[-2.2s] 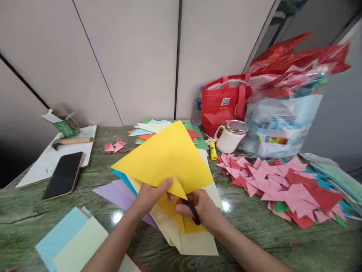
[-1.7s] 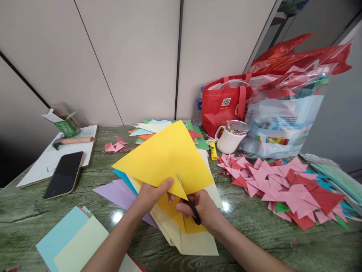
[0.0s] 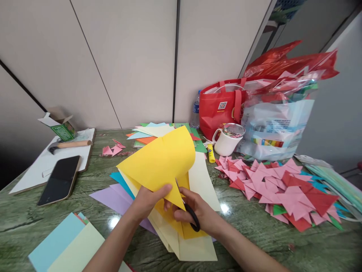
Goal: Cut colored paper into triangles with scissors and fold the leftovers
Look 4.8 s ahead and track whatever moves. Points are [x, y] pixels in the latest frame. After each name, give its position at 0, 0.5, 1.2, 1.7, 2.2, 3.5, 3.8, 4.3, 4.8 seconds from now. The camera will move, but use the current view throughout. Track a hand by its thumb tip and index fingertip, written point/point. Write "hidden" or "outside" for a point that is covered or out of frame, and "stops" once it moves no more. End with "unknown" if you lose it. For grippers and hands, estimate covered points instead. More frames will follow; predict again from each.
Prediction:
black-handled scissors: [188, 208] [191, 202] [192, 206] [191, 206] [190, 206] [193, 205] [193, 204] [195, 203] [195, 202]
yellow paper folded into a triangle: [161, 161] [168, 163] [161, 163] [163, 163] [163, 163] [166, 167] [166, 167] [161, 162] [162, 163]
left hand: [173, 186]/[171, 196] [179, 189]/[172, 197] [175, 185]/[168, 195] [174, 185]/[168, 193] [174, 186]/[168, 195] [178, 189]/[173, 193] [178, 190]/[173, 197] [171, 179]/[170, 180] [171, 181]/[170, 175]
right hand: [174, 219]/[169, 200] [176, 210]/[177, 198] [175, 214]/[174, 201] [173, 216]/[175, 202] [173, 212]/[178, 206] [177, 208]/[177, 200] [176, 206]/[178, 200] [176, 204]/[179, 198] [177, 204]/[181, 193]

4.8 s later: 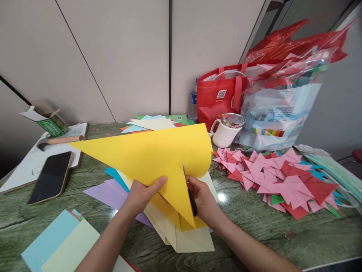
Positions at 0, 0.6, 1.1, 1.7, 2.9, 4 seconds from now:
black-handled scissors: [191, 196] [191, 196] [189, 189] [192, 192] [195, 194] [198, 191]
yellow paper folded into a triangle: [156, 157] [155, 157] [156, 157] [157, 159] [161, 162] [166, 166]
left hand: [166, 176]/[165, 169] [166, 177]/[164, 166] [160, 172]/[158, 159] [163, 174]/[161, 161] [167, 175]/[163, 165] [170, 180]/[169, 171]
right hand: [172, 199]/[176, 188] [172, 199]/[176, 189] [171, 200]/[175, 187] [176, 197]/[177, 183] [177, 197]/[180, 186] [180, 191]/[183, 181]

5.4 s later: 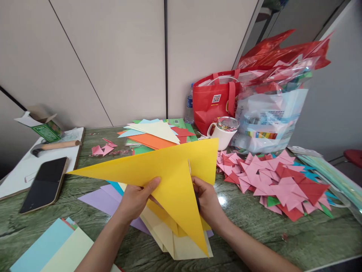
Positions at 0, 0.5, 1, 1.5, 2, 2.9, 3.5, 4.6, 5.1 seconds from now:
black-handled scissors: [195, 192] [198, 189] [199, 189] [199, 189] [201, 183] [201, 184] [203, 186] stops
yellow paper folded into a triangle: [165, 174] [171, 177] [171, 178] [170, 178] [175, 183] [175, 182] [176, 184] [177, 188] [177, 190]
left hand: [159, 178]/[161, 173] [164, 181]/[164, 172] [165, 181]/[163, 166] [167, 181]/[164, 167] [169, 184]/[168, 169] [169, 185]/[168, 170] [162, 180]/[164, 179] [160, 176]/[157, 162] [162, 177]/[159, 164]
right hand: [178, 194]/[178, 183] [181, 191]/[184, 181] [182, 189]/[185, 182] [184, 186]/[184, 182] [184, 188]/[188, 178] [186, 187]/[187, 178] [185, 186]/[187, 177] [187, 184]/[189, 175] [187, 184]/[191, 177]

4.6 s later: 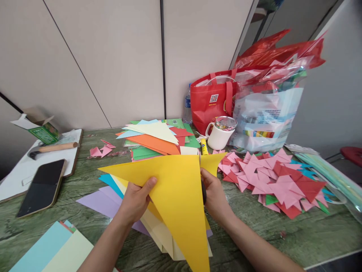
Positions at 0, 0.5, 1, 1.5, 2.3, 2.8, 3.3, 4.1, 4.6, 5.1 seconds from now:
black-handled scissors: [203, 186] [202, 186] [203, 183] [216, 178] [207, 173] [181, 134] [163, 224] [210, 170] [174, 198] [195, 166]
yellow paper folded into a triangle: [174, 189] [175, 190] [175, 191] [150, 168] [145, 167] [157, 128] [160, 134] stops
yellow paper sheet with diagonal fold: [155, 211] [155, 211] [155, 211] [155, 211] [155, 211] [155, 211] [155, 211] [129, 174] [133, 153] [154, 154]
yellow paper offcut strip: hidden hidden hidden [200, 179] [223, 205] stops
left hand: [158, 177]/[156, 163] [160, 178]/[157, 164] [159, 179]/[156, 165] [136, 167]/[134, 160] [135, 164]/[137, 162] [138, 169]/[131, 163] [121, 171]/[116, 164] [134, 185]/[150, 170] [138, 169]/[138, 166] [161, 179]/[163, 172]
right hand: [185, 185]/[188, 176] [185, 184]/[189, 177] [187, 181]/[192, 180] [203, 177]/[210, 166] [195, 181]/[200, 175] [172, 132]/[177, 131] [162, 232]/[159, 219] [184, 173]/[194, 175] [160, 194]/[164, 191] [182, 169]/[191, 165]

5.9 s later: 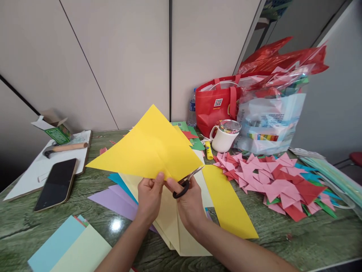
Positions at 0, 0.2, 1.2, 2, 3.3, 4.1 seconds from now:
black-handled scissors: [185, 183] [183, 183] [176, 208] [179, 204] stops
yellow paper sheet with diagonal fold: [153, 149] [146, 144] [144, 146] [149, 147] [150, 146] [155, 150]
right hand: [168, 180]/[181, 172] [166, 178]/[179, 168] [166, 224]/[166, 211] [169, 215]/[168, 205] [168, 218]/[169, 206] [167, 219]/[172, 206]

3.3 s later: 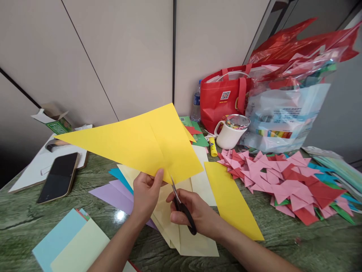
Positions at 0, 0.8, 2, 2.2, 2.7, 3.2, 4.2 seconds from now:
yellow paper sheet with diagonal fold: [150, 142] [156, 146] [164, 158] stops
left hand: [162, 170]/[158, 179] [163, 169]/[161, 173] [170, 171]/[155, 182] stops
right hand: [168, 219]/[169, 204] [167, 220]/[172, 205] [167, 217]/[173, 204] [167, 216]/[173, 205] [167, 214]/[174, 206] stops

